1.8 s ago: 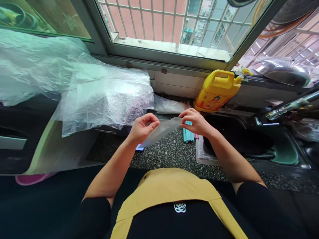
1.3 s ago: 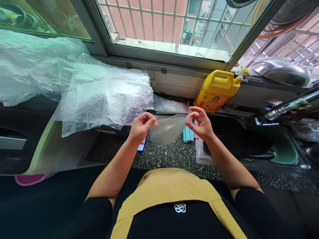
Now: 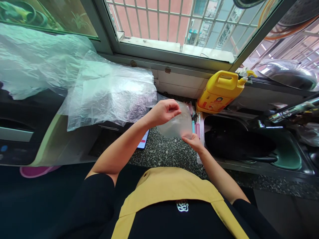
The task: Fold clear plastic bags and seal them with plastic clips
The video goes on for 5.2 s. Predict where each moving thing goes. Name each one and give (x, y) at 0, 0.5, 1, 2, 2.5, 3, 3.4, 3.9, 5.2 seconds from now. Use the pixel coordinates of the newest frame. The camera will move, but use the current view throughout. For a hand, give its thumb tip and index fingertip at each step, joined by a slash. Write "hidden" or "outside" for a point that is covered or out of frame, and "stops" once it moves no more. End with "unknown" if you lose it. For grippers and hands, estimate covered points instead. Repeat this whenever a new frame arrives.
small clear plastic bag: (177, 123) (174, 125) (174, 125) (182, 125) (177, 122) (178, 124) (176, 123) (178, 130) (175, 126)
left hand: (181, 112)/(177, 116) (179, 111)/(176, 114) (177, 111)/(174, 114) (170, 121)/(165, 123) (168, 113)/(165, 116) (176, 120)/(172, 123) (169, 116)/(164, 120) (174, 121)/(171, 125) (173, 125)/(172, 131)
right hand: (182, 138)/(182, 137) (180, 141)/(179, 134) (178, 141)/(179, 139) (192, 114)/(195, 116) (187, 117)/(191, 115) (181, 118)/(185, 119) (185, 120)/(188, 121) (185, 122)/(185, 124) (185, 121)/(181, 117)

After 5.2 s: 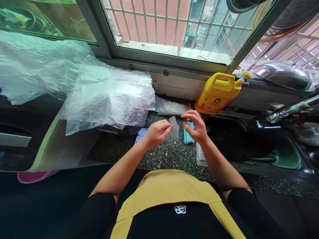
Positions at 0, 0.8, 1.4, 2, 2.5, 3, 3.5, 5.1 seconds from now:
small clear plastic bag: (173, 128) (174, 139) (174, 132) (171, 134) (169, 133) (170, 135) (167, 139) (175, 130)
left hand: (171, 128)/(171, 133) (167, 129)/(165, 135) (177, 127)/(175, 122) (169, 124)/(167, 127) (167, 124)/(165, 128) (171, 124)/(168, 127) (168, 127)/(166, 129) (173, 125)/(172, 124)
right hand: (183, 123)/(179, 119) (178, 128)/(180, 129) (178, 125)/(175, 118) (181, 134)/(175, 141) (180, 136)/(179, 140) (173, 139)/(173, 140) (170, 143)/(170, 134) (180, 124)/(182, 127)

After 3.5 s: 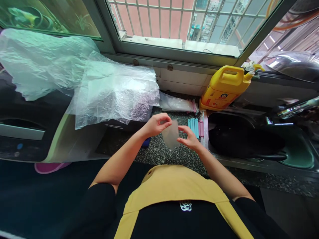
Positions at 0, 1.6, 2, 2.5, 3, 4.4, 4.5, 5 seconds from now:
small clear plastic bag: (170, 135) (179, 125) (181, 125) (184, 121) (185, 120) (177, 129) (180, 129) (181, 135)
left hand: (172, 122)/(170, 124) (177, 120)/(175, 119) unknown
right hand: (174, 139)/(174, 130) (184, 120)/(186, 122) (188, 118)/(190, 119) (191, 112)/(192, 109) (192, 115)/(193, 115) (186, 124)/(188, 125) (184, 125)/(185, 124) (183, 125)/(185, 129)

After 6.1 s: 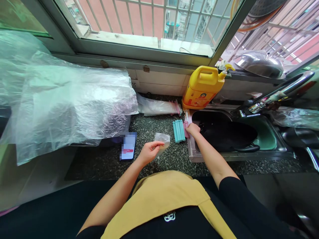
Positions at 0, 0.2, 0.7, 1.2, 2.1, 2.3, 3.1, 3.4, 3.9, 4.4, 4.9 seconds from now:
small clear plastic bag: (162, 143) (161, 142) (162, 141) (155, 144) (154, 149) (154, 149) (154, 154) stops
pink sealing clip: (187, 130) (187, 129) (169, 126) (156, 141) (157, 145) (158, 145) (157, 145) (157, 145) (158, 145) (163, 143) (176, 140)
left hand: (159, 146)/(165, 145) (159, 146)/(164, 145) (159, 145)/(165, 144) (155, 144)/(160, 143) (153, 141)/(157, 147) (153, 141)/(156, 148) (152, 140)/(156, 147) (152, 139)/(156, 146) (152, 139)/(156, 145) (151, 138)/(155, 143) (149, 135)/(154, 142)
right hand: (186, 127)/(188, 128) (187, 126)/(188, 127) (170, 129)/(170, 130) (160, 144)/(160, 143) (162, 147)/(161, 145) (163, 147)/(161, 147) (162, 147)/(162, 147) (162, 147)/(161, 148) (163, 148)/(162, 147) (170, 144)/(169, 144) (179, 141)/(179, 140)

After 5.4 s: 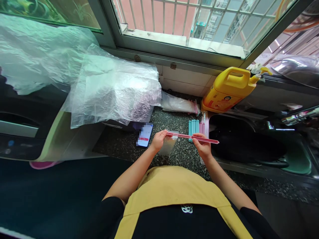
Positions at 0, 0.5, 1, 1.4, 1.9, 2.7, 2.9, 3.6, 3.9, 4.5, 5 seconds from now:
small clear plastic bag: (169, 144) (169, 144) (172, 135) (174, 137) (175, 145) (177, 141) (178, 140) (179, 138) (177, 137) (179, 134) (176, 136)
left hand: (169, 128)/(171, 135) (170, 129)/(172, 136) (173, 136)/(176, 139) (181, 147)/(182, 145) (174, 136)/(168, 126) (166, 130)/(166, 128) (172, 130)/(176, 124) (178, 133)/(177, 131) (177, 132)/(174, 134) (178, 131)/(174, 134) (177, 128)/(173, 132)
right hand: (192, 138)/(192, 135) (190, 142)/(190, 140) (192, 136)/(194, 136) (186, 135)/(187, 134) (187, 133)/(189, 133) (185, 134)/(187, 134) (185, 135)/(187, 134) (188, 133)/(190, 132) (188, 132)/(191, 132) (189, 132)/(191, 132) (187, 134)/(188, 134)

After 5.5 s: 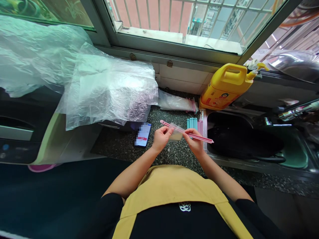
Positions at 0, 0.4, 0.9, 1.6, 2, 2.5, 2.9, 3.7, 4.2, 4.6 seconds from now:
small clear plastic bag: (175, 133) (176, 134) (174, 141) (174, 138) (174, 138) (175, 139) (176, 138) stops
pink sealing clip: (187, 133) (188, 133) (187, 135) (185, 133) (182, 133) (173, 132) (174, 133) (175, 135) stops
left hand: (175, 128)/(170, 135) (175, 130)/(171, 134) (174, 129)/(173, 131) (171, 130)/(169, 131) (171, 130)/(170, 131) (172, 133)/(171, 134) (174, 136)/(172, 136) (176, 136)/(172, 138) (175, 136)/(173, 134) (173, 132)/(172, 133)

